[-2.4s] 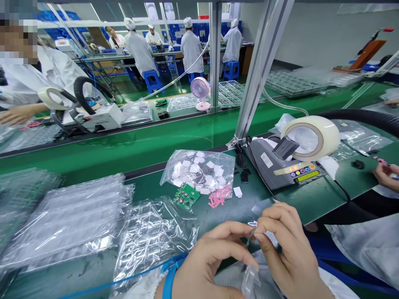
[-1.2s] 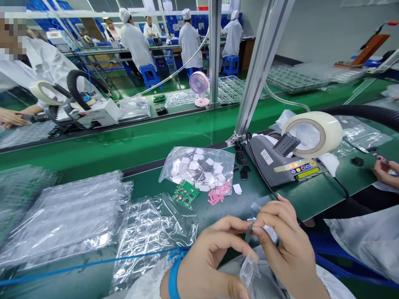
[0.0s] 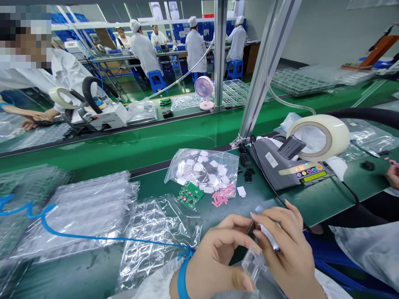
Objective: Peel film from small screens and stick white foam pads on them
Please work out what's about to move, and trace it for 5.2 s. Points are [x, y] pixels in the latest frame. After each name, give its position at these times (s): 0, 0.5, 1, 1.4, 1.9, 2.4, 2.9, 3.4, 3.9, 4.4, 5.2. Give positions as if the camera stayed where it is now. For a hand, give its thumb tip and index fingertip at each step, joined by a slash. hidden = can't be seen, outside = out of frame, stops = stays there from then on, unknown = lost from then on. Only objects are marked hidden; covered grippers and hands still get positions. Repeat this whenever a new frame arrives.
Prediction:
clear plastic screen frame: [251, 264] [246, 253] [246, 251] [232, 234] [242, 266] [238, 257] [234, 238] [242, 256] [229, 236] [203, 228] [241, 258]
small dark screen: [251, 228] [247, 221] [245, 219] [240, 216] [255, 241] [256, 236] [255, 238] [243, 252] [229, 235] [203, 227] [239, 255]
white square pad: [241, 192] [241, 192] [241, 192] [241, 192] [241, 192] [241, 192] [241, 192] [241, 192] [241, 192] [240, 190] [246, 227]
left hand: outside/[262, 253] [251, 279]/[254, 242] [247, 265]/[253, 237] [226, 236]/[240, 225] [234, 275]/[254, 257] [233, 261]/[248, 245] [238, 253]/[236, 223] [239, 265]/[246, 238] [224, 239]/[235, 222] [194, 227]/[208, 213] [236, 264]/[250, 244]
right hand: [260, 229]/[252, 220] [263, 233]/[257, 238] [256, 218]/[250, 220] [263, 221]/[262, 230] [265, 262]/[258, 226] [263, 243]/[262, 229] [262, 244]/[259, 229] [253, 256]/[244, 240] [242, 261]/[230, 216] [241, 194]/[237, 189] [247, 219]/[257, 226]

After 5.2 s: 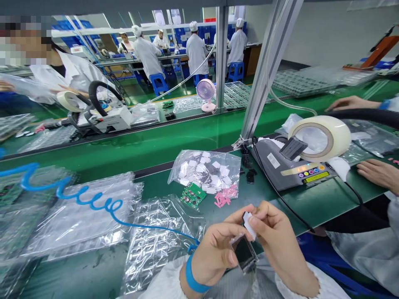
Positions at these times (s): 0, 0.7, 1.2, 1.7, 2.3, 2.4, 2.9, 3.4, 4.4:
clear plastic screen frame: [245, 254] [242, 243] [245, 251] [244, 236] [206, 214] [204, 218] [226, 239] [242, 255] [236, 243]
small dark screen: [243, 251] [241, 241] [244, 248] [243, 235] [206, 214] [204, 218] [224, 239] [242, 253] [236, 244]
white square pad: [249, 225] [247, 219] [253, 232] [248, 221] [217, 200] [214, 202] [232, 223] [240, 228] [255, 238]
small pink strip: hidden hidden hidden hidden hidden [225, 200] hidden hidden [234, 230]
left hand: [240, 259]/[254, 241] [242, 247]/[251, 231] [241, 254]/[254, 243] [241, 238]/[250, 225] [198, 213]/[208, 203] [197, 217]/[207, 204] [221, 244]/[233, 230] [244, 254]/[252, 246] [230, 238]/[245, 232]
right hand: [250, 218]/[260, 224] [252, 219]/[242, 210] [251, 220]/[245, 219] [255, 218]/[250, 222] [233, 209]/[232, 207] [226, 203]/[226, 203] [247, 226]/[240, 226] [252, 235]/[241, 243] [265, 238]/[245, 230]

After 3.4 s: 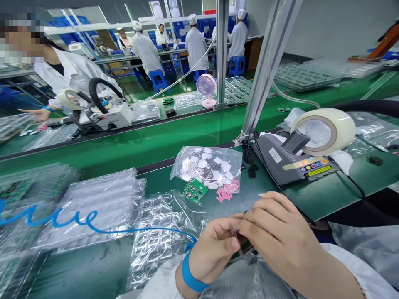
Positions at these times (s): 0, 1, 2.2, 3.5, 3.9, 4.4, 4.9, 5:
clear plastic screen frame: [244, 245] [238, 234] [241, 238] [238, 247] [250, 238] [261, 231] [269, 225] [264, 221]
small dark screen: [244, 243] [238, 234] [241, 239] hidden hidden hidden hidden hidden
white square pad: [242, 219] [256, 229] [262, 225] [242, 245] [256, 256] [265, 232] [264, 225] [262, 221]
small pink strip: hidden [236, 221] [241, 226] hidden hidden hidden [271, 224] [267, 220]
left hand: [246, 244]/[254, 236] [232, 229]/[247, 224] [233, 231]/[253, 232] [240, 237]/[252, 243] [249, 246]/[260, 262] [271, 242]/[269, 237] [268, 235]/[262, 231] [267, 230]/[257, 226]
right hand: [254, 226]/[243, 234] [267, 229]/[246, 222] [274, 218]/[254, 214] [242, 264]/[229, 262] [264, 275]/[243, 237] [272, 254]/[265, 232] [286, 219]/[278, 213] [305, 192]/[291, 195]

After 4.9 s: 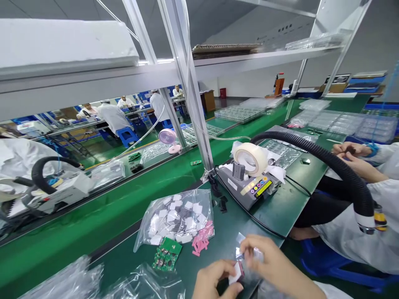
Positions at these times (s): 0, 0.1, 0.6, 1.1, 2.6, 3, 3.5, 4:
clear plastic screen frame: [240, 270] [233, 267] [216, 267] [214, 275] outside outside hidden hidden
small dark screen: hidden hidden [216, 267] [214, 276] hidden hidden hidden hidden
white square pad: [235, 273] [230, 268] [217, 280] [214, 289] hidden outside hidden hidden
small pink strip: [241, 267] [235, 265] hidden hidden [130, 298] hidden hidden hidden
green circuit board: [170, 250] [170, 250] [170, 250] [170, 250] [163, 264] [188, 282] outside outside
left hand: [240, 284]/[235, 282] [235, 279]/[228, 278] [211, 268]/[213, 264] [207, 275]/[208, 280] outside outside outside/[160, 273] outside/[146, 278]
right hand: [246, 256]/[246, 250] [258, 218]/[254, 222] [258, 211]/[264, 219] [218, 270]/[227, 281] [171, 260]/[174, 261] [186, 268]/[188, 251] outside outside

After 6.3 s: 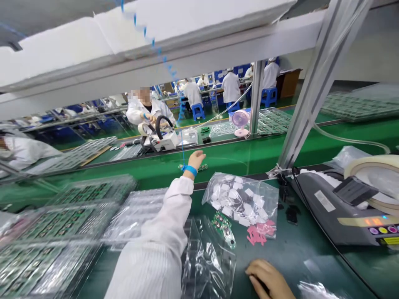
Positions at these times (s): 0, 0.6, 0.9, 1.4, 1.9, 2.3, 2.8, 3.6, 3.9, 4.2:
clear plastic screen frame: hidden hidden hidden hidden outside outside outside [295, 277] [332, 262] [381, 298]
clear plastic sheet: [203, 253] [203, 253] [187, 287] [165, 290] outside [154, 282] stops
left hand: [208, 154]/[206, 152] [203, 274]/[206, 255] [205, 271]/[205, 272] [166, 266]/[172, 270] [140, 282]/[137, 294] outside unknown
right hand: [250, 278]/[245, 282] outside outside/[225, 298] outside outside/[225, 298] outside/[225, 296] outside [287, 208]/[289, 204] [287, 210]/[288, 205] [283, 211]/[285, 202]

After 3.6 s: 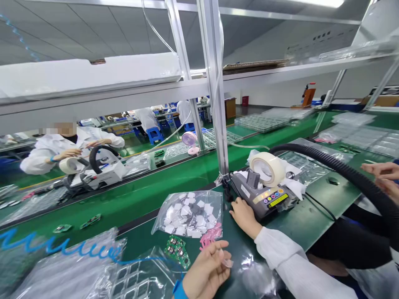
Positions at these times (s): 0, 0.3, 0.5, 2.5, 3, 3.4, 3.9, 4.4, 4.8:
clear plastic screen frame: [226, 264] [247, 238] [269, 248] hidden hidden [268, 270] [225, 290] outside outside
small dark screen: hidden hidden hidden hidden hidden hidden [238, 268] [229, 269] [234, 271]
left hand: [224, 247]/[224, 244] [248, 228]/[247, 228] [269, 234]/[269, 236] unknown

